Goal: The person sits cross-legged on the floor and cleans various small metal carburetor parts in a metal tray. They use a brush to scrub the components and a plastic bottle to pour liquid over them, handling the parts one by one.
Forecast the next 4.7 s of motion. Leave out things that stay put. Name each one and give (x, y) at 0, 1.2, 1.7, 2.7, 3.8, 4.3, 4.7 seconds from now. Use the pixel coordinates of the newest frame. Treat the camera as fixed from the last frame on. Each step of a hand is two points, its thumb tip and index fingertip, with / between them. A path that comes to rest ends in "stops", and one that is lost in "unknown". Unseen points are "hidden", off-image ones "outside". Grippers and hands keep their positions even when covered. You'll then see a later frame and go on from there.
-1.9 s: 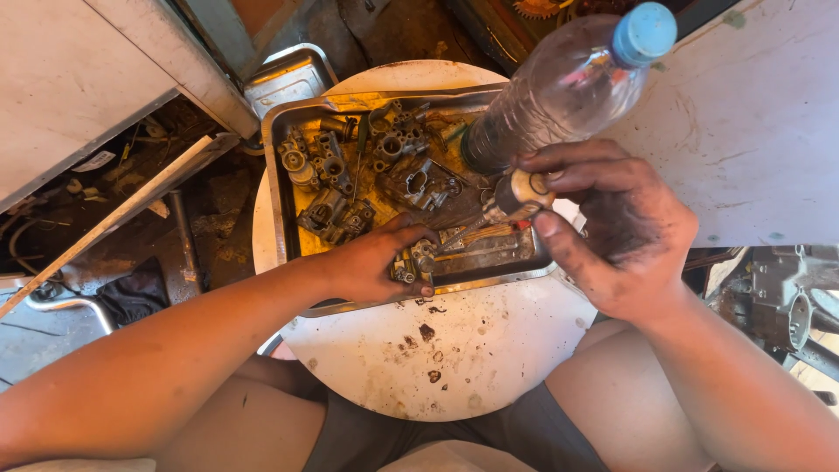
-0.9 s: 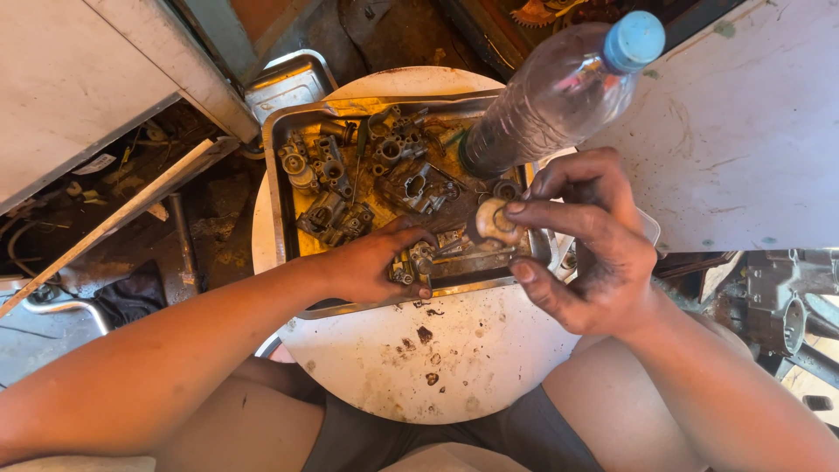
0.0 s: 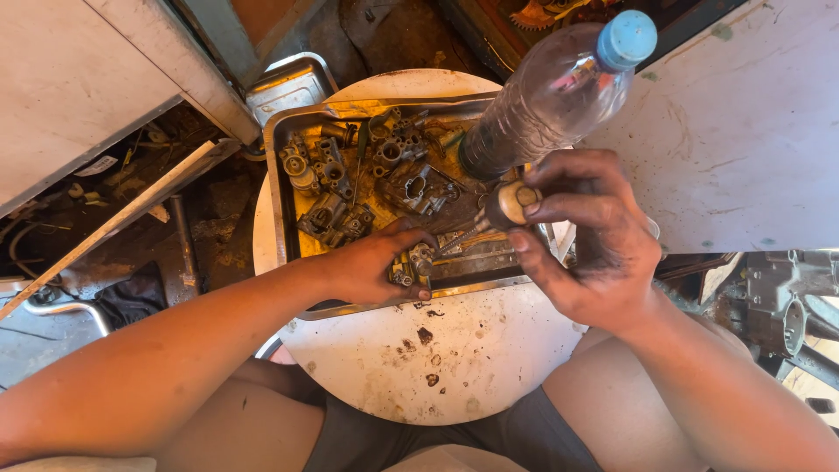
screwdriver with yellow and black handle: (501, 211) (505, 220) (503, 220) (508, 214) (508, 220) (512, 218) (515, 223)
right hand: (517, 233)/(537, 212) (506, 262)/(544, 212) (536, 240)/(542, 211) (518, 235)/(565, 205) (532, 239)/(549, 210) (520, 245)/(549, 212) (519, 242)/(551, 216)

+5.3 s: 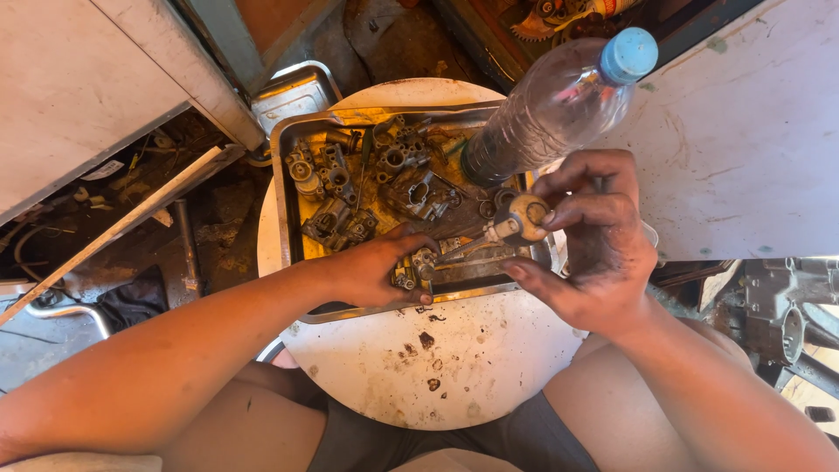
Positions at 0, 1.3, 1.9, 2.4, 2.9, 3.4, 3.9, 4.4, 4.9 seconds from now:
right hand: (512, 263)/(555, 219) (541, 245)/(547, 219) (551, 241)/(552, 223) (522, 252)/(553, 213) (521, 243)/(550, 219) (510, 246)/(554, 212) (518, 240)/(555, 219) (537, 241)/(553, 218) (516, 239)/(548, 209)

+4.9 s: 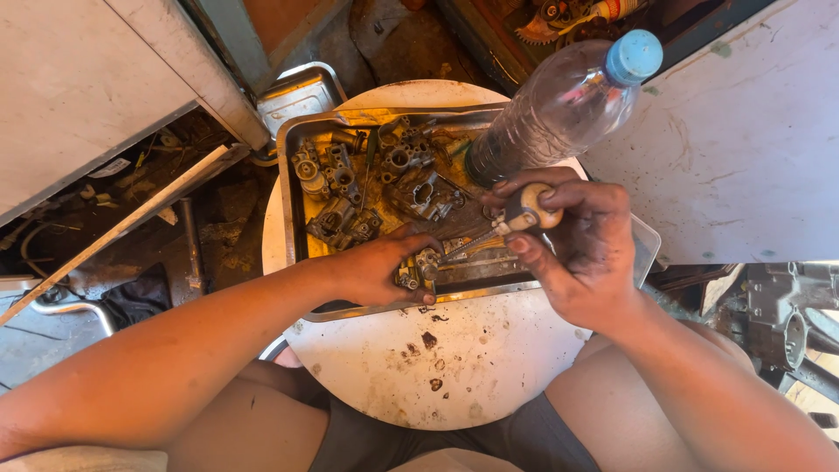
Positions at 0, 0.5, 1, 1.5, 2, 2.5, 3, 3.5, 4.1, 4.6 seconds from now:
screwdriver with yellow and black handle: (518, 216) (466, 258) (462, 257) (461, 252) (461, 258) (458, 254) (467, 247) (531, 186) (540, 177) (535, 180)
small metal carburetor body: (417, 271) (417, 267) (414, 261) (415, 261) (417, 262) (414, 262) (418, 264) (434, 248) stops
left hand: (432, 304)/(443, 248) (432, 300)/(434, 246) (434, 291)/(434, 240) (438, 287)/(433, 238) (438, 288)/(434, 238) (440, 288)/(434, 235) (439, 297)/(438, 246) (448, 272)/(443, 227) (445, 259)/(438, 222) (445, 260)/(439, 225)
right hand: (521, 237)/(553, 207) (450, 267)/(455, 246) (439, 261)/(439, 248) (437, 254)/(441, 244) (439, 258)/(436, 249) (437, 251)/(437, 245) (459, 258)/(451, 232) (535, 192)/(554, 133) (548, 177)/(570, 132) (538, 180)/(560, 135)

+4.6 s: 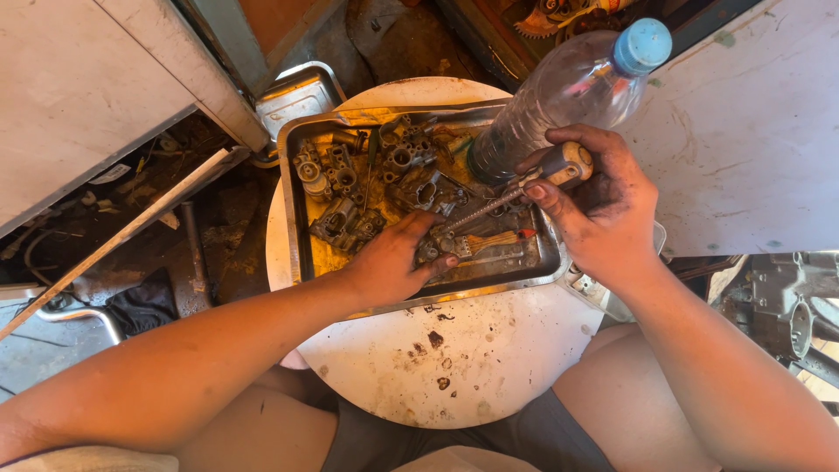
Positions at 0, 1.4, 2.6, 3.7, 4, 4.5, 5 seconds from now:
screwdriver with yellow and black handle: (540, 176) (528, 196) (547, 236) (536, 239) (543, 216) (521, 228) (526, 215)
small metal carburetor body: (437, 245) (444, 265) (440, 258) (436, 257) stops
left hand: (450, 258)/(442, 222) (452, 295)/(454, 243) (458, 288)/(449, 237) (455, 277)/(451, 241) stops
right hand: (544, 176)/(565, 130) (496, 189)/(536, 174) (530, 255)/(522, 240) (533, 263)/(528, 225) (536, 239)/(553, 171) (542, 265)/(518, 174) (525, 252)/(536, 194)

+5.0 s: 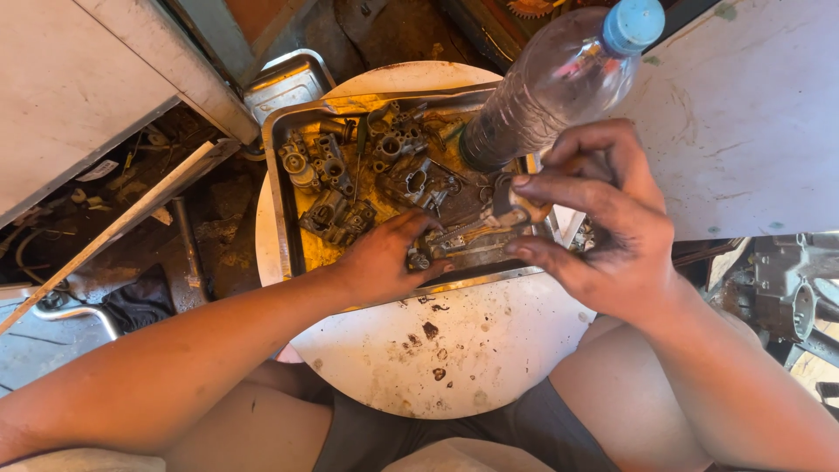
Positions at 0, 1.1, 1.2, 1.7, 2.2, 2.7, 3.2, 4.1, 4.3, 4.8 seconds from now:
screwdriver with yellow and black handle: (514, 205) (463, 312) (459, 312) (431, 365) (433, 373) (442, 353) (442, 378) (427, 351) (421, 350) (433, 338)
small metal carburetor body: (425, 250) (416, 268) (413, 269) (417, 279) (410, 291) (434, 249) (433, 259) (424, 258) (422, 258) (416, 260)
left hand: (448, 266)/(441, 232) (431, 287)/(433, 248) (430, 288)/(432, 247) (416, 319)/(440, 238) (395, 290)/(432, 278) (421, 300)/(408, 301) (426, 299)/(432, 294) (409, 290)/(408, 295) (414, 293)/(432, 282) (412, 290)/(419, 278)
right hand: (514, 243)/(523, 182) (477, 346)/(477, 317) (472, 348)/(464, 324) (440, 383)/(434, 377) (421, 400)/(438, 377) (470, 379)/(431, 380) (479, 395)/(439, 397) (447, 363)/(428, 370) (433, 409)/(419, 370) (422, 376)/(437, 351)

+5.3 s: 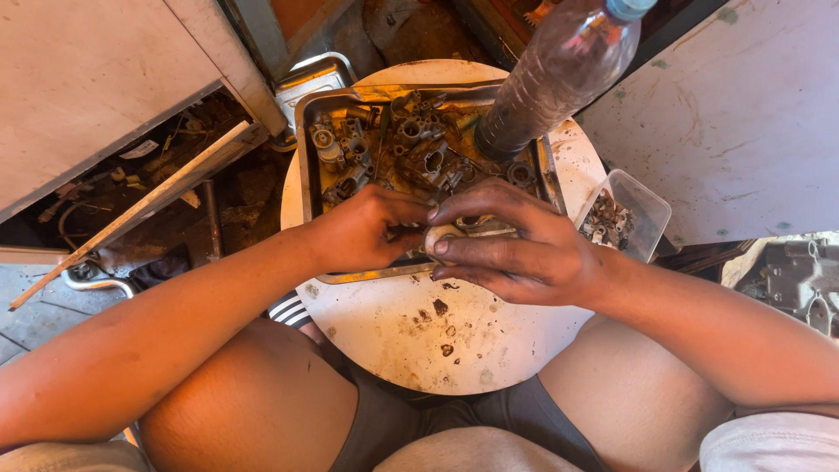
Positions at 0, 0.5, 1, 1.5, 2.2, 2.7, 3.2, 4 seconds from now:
screwdriver with yellow and black handle: (442, 241) (422, 257) (436, 264) (450, 258) (442, 259) (442, 264) (447, 252) (444, 253)
left hand: (431, 241)/(446, 228) (422, 244)/(430, 245) (433, 246)/(436, 239) (433, 244)/(445, 235) (431, 239)/(432, 239) (431, 245)/(426, 243) (416, 241)/(422, 246) (432, 234)/(431, 239)
right hand: (441, 278)/(436, 248) (452, 263)/(417, 266) (459, 285)/(434, 284) (476, 289)/(451, 283) (444, 290)/(443, 269) (455, 286)/(442, 275) (474, 265)/(449, 264) (461, 270)/(454, 271)

